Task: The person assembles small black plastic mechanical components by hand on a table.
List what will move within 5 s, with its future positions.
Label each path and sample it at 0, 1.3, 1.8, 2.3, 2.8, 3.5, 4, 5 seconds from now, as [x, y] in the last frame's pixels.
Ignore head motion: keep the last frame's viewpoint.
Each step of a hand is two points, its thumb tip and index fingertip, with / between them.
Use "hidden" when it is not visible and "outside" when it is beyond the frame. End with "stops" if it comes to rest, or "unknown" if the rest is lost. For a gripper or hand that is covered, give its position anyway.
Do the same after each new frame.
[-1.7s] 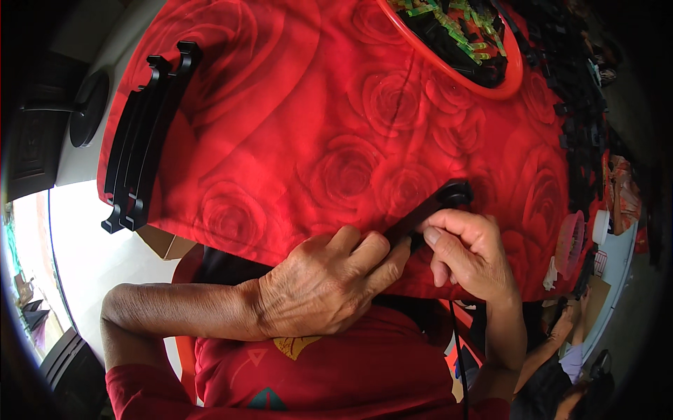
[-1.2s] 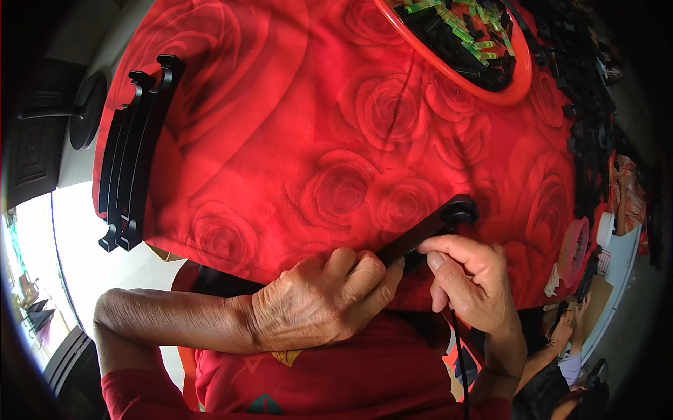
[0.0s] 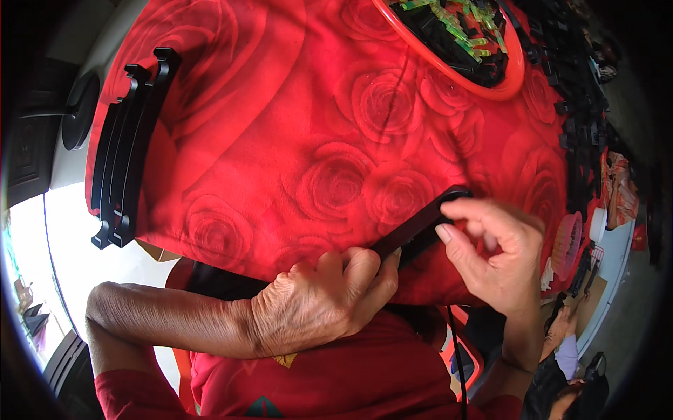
long black plastic level body with hooked ends: [392, 244] [387, 244] [397, 279] [417, 278] [414, 259] [416, 260] [411, 248] [407, 247]
small flat black plastic strip: hidden hidden [414, 276] [432, 284] [426, 269] [429, 278] [428, 264] hidden
left hand: [350, 279]/[383, 253] [342, 279]/[392, 251] [395, 316]/[402, 245] [386, 292]/[380, 276] [394, 277]/[386, 260] [397, 272]/[388, 257] [395, 257]/[384, 244] [387, 264]/[376, 258]
right hand: [446, 235]/[449, 209] [424, 233]/[424, 220] [450, 256]/[442, 245] [469, 283]/[469, 278] [447, 269]/[455, 256] [447, 272]/[457, 268] [450, 251]/[463, 248] [503, 263]/[537, 226]

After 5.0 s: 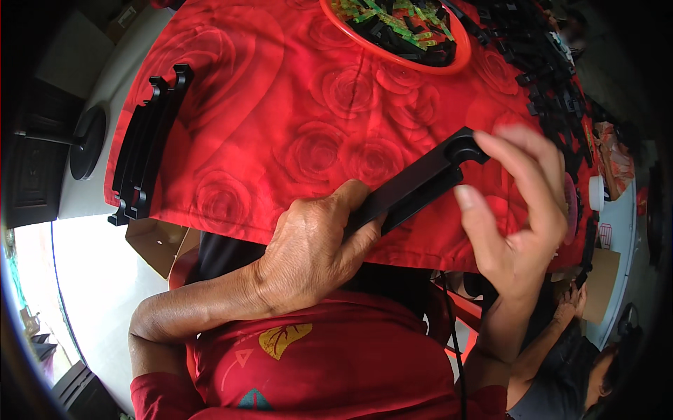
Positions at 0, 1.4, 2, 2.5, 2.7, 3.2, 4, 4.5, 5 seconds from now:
long black plastic level body with hooked ends: [385, 202] [381, 205] [378, 209] [383, 193] [383, 204] [369, 206] [356, 200] [366, 193] [373, 195]
small flat black plastic strip: hidden hidden hidden hidden hidden hidden [365, 200] [377, 193] [388, 193]
left hand: [370, 218]/[360, 217] [376, 220]/[355, 213] [372, 226]/[351, 219] [375, 214]/[357, 202] [377, 233]/[370, 216] [351, 281]/[371, 233] [349, 281]/[350, 219] [354, 263]/[364, 205] [356, 254]/[361, 211]
right hand: [470, 186]/[483, 139] [416, 200]/[414, 183] [409, 207]/[407, 191] [423, 196]/[419, 175] [403, 207]/[407, 202] [387, 196]/[385, 189] [380, 180]/[384, 181] [393, 178]/[397, 173] [400, 180]/[401, 170]

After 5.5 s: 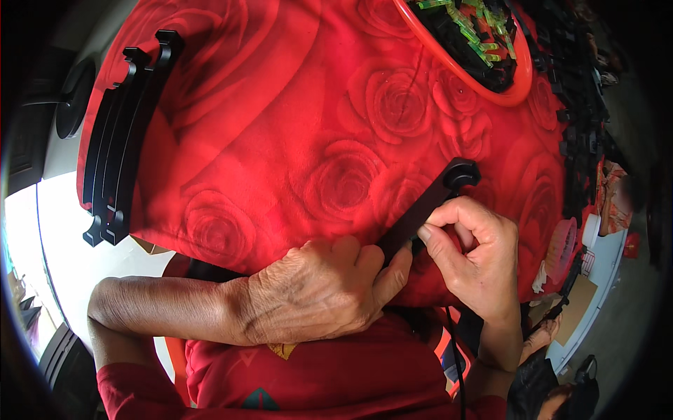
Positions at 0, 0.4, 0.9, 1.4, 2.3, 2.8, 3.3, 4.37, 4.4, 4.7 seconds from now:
long black plastic level body with hooked ends: [397, 236] [400, 234] [403, 231] [403, 228] [396, 258] [391, 255] [397, 262] stops
left hand: [364, 304]/[393, 250] [371, 306]/[402, 244] [371, 300]/[406, 241] [372, 300]/[410, 237] [357, 294]/[395, 267] [345, 289]/[397, 268] [347, 292]/[395, 279] stops
right hand: [424, 226]/[430, 226] [426, 227]/[432, 228] [450, 230]/[451, 226] [446, 225]/[439, 222] [442, 268]/[441, 253] [434, 248]/[443, 244] [429, 253]/[434, 252] [428, 267]/[426, 255] stops

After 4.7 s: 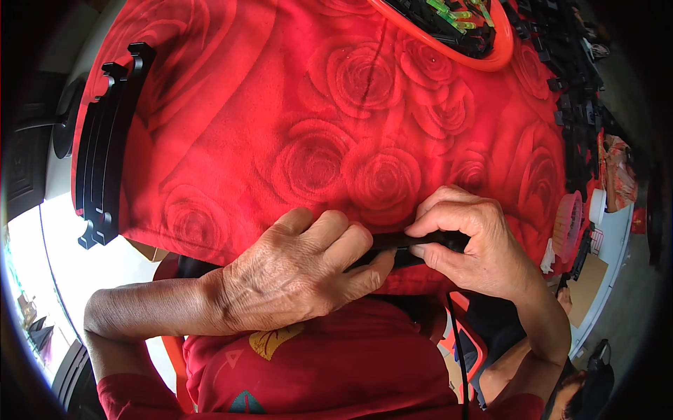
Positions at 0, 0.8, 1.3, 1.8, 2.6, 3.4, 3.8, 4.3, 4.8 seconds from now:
long black plastic level body with hooked ends: [384, 247] [386, 249] [386, 250] [387, 248] [371, 200] [383, 227] [394, 225] [395, 221] [389, 240]
left hand: [340, 281]/[382, 264] [347, 285]/[389, 267] [342, 284]/[392, 270] [346, 284]/[387, 267] [389, 243]/[384, 185] [366, 254]/[385, 197] [371, 253]/[396, 198] [367, 253]/[393, 190] [358, 270]/[393, 224]
right hand: [419, 248]/[414, 235] [421, 254]/[416, 240] [421, 253]/[416, 242] [425, 251]/[417, 242] [393, 240]/[398, 222] [399, 237]/[404, 215] [401, 228]/[403, 221] [414, 222]/[416, 212] [421, 234]/[424, 231]

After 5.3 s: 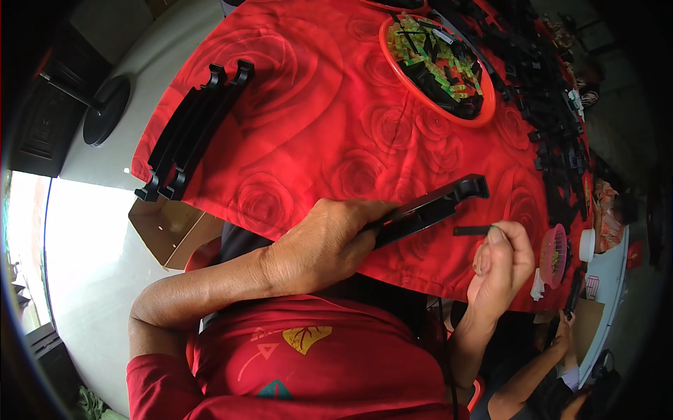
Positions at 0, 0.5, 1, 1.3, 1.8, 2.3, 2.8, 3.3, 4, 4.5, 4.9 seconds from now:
long black plastic level body with hooked ends: [394, 225] [392, 233] [392, 236] [389, 229] [410, 269] [408, 273] [405, 271] [378, 236] [376, 236] [377, 241] [374, 245]
small flat black plastic strip: [472, 230] hidden hidden hidden [431, 225] stops
left hand: [369, 233]/[393, 215] [372, 237]/[383, 217] [383, 249]/[382, 227] [374, 239]/[373, 216] [393, 296]/[394, 237] [388, 297]/[396, 249] [380, 287]/[413, 247] [365, 239]/[367, 219] [356, 245]/[375, 233] [349, 252]/[372, 236] [345, 255]/[369, 241]
right hand: [492, 229]/[490, 226] [498, 221]/[496, 211] [435, 240]/[434, 221] [422, 233]/[430, 219] [429, 280]/[456, 252] [432, 279]/[446, 269] [431, 276]/[432, 265] [398, 260]/[410, 234] [394, 250]/[398, 239] [398, 251]/[396, 242] [400, 257]/[394, 242]

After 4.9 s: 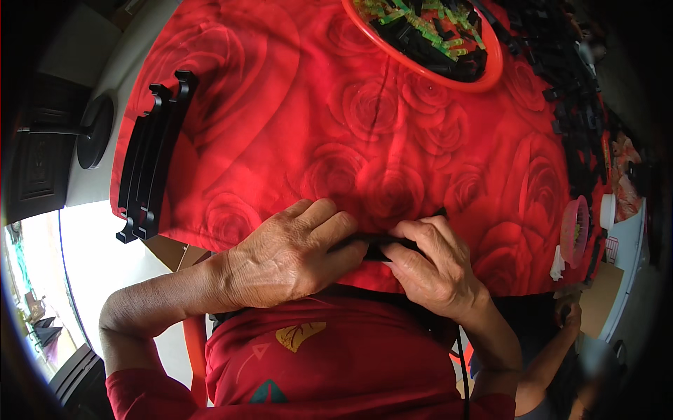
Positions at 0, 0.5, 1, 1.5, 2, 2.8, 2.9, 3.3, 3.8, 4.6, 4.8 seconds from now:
long black plastic level body with hooked ends: [366, 248] [352, 256] [339, 238] [352, 247] [385, 256] [391, 259] [393, 259] [398, 261] [397, 259] [396, 269] [399, 274]
small flat black plastic strip: [440, 213] [432, 218] [437, 236] [445, 261] [410, 278] [420, 264] [422, 263] [424, 265] [416, 263] [409, 277] [412, 281]
left hand: [333, 263]/[358, 246] [325, 274]/[338, 231] [303, 262]/[309, 220] [326, 259]/[332, 231] [359, 270]/[377, 240] [370, 266]/[389, 239] [372, 267]/[392, 239] [370, 266]/[395, 238] [374, 264]/[392, 242] [372, 273]/[393, 251] [374, 279]/[397, 254]
right hand: [399, 254]/[388, 243] [442, 234]/[446, 213] [442, 215]/[446, 205] [456, 263]/[457, 267] [425, 279]/[431, 273] [435, 267]/[448, 255] [438, 265]/[453, 252] [436, 267]/[457, 253] [439, 259]/[464, 239] [430, 271]/[464, 255] [435, 277]/[466, 262]

